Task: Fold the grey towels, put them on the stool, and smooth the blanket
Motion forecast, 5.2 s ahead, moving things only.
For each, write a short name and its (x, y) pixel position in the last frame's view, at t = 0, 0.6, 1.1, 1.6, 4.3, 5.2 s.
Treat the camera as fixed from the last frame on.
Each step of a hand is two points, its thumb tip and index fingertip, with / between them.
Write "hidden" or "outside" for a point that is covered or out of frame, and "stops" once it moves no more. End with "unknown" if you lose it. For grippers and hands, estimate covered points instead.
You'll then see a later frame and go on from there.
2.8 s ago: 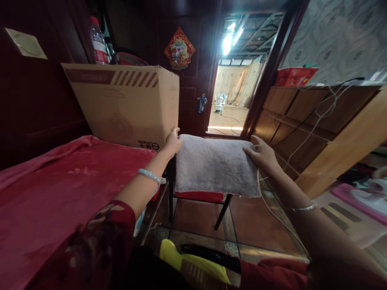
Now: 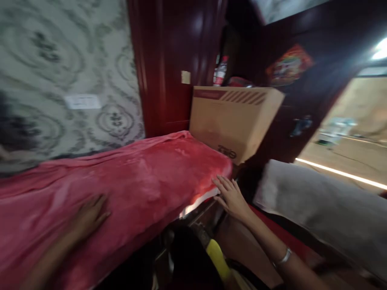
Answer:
red plush blanket: (118, 197) (137, 201) (127, 207) (128, 204) (145, 195) (118, 202)
left hand: (109, 210)/(115, 195) (70, 249)/(67, 234) outside unknown
right hand: (214, 196)/(210, 181) (167, 193)/(166, 184) unknown

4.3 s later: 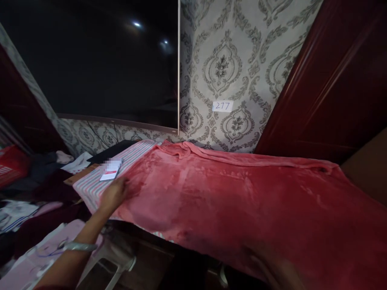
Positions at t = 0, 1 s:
red plush blanket: (242, 205) (211, 187)
right hand: (253, 252)/(241, 242) (228, 158)/(229, 150)

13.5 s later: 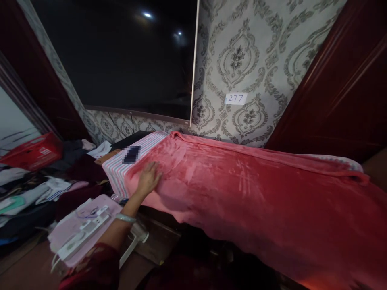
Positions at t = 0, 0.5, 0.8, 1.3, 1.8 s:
red plush blanket: (245, 201) (240, 193) (237, 188) (225, 181) (218, 174)
left hand: (159, 173)/(158, 164) (164, 173)/(161, 166) (160, 162)/(159, 157) (183, 150)/(182, 147) (184, 137)/(183, 130)

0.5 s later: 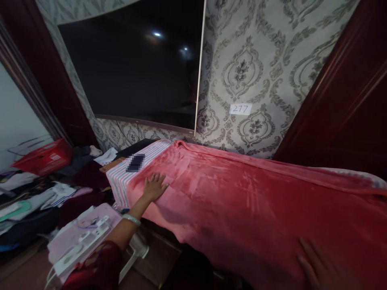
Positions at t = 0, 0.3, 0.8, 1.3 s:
red plush blanket: (248, 209) (245, 203) (231, 194) (223, 185)
left hand: (167, 184)/(164, 176) (164, 172)/(163, 166) (187, 159)/(187, 156) (188, 145)/(187, 139)

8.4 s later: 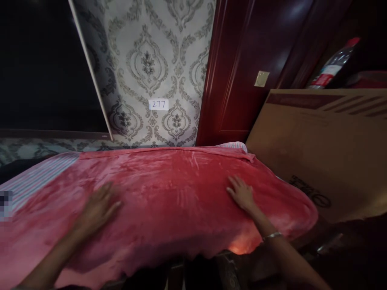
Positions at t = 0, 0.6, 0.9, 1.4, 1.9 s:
red plush blanket: (166, 201) (176, 193) (183, 186) (190, 179) (186, 178)
left hand: (116, 201)/(120, 184) (161, 190)/(164, 181) (190, 174)/(191, 167) (191, 177)/(193, 169) (191, 178)/(194, 169)
right hand: (229, 187)/(229, 179) (226, 182)/(226, 175) (238, 166)/(241, 162) (234, 150)/(239, 146) (233, 148)/(234, 149)

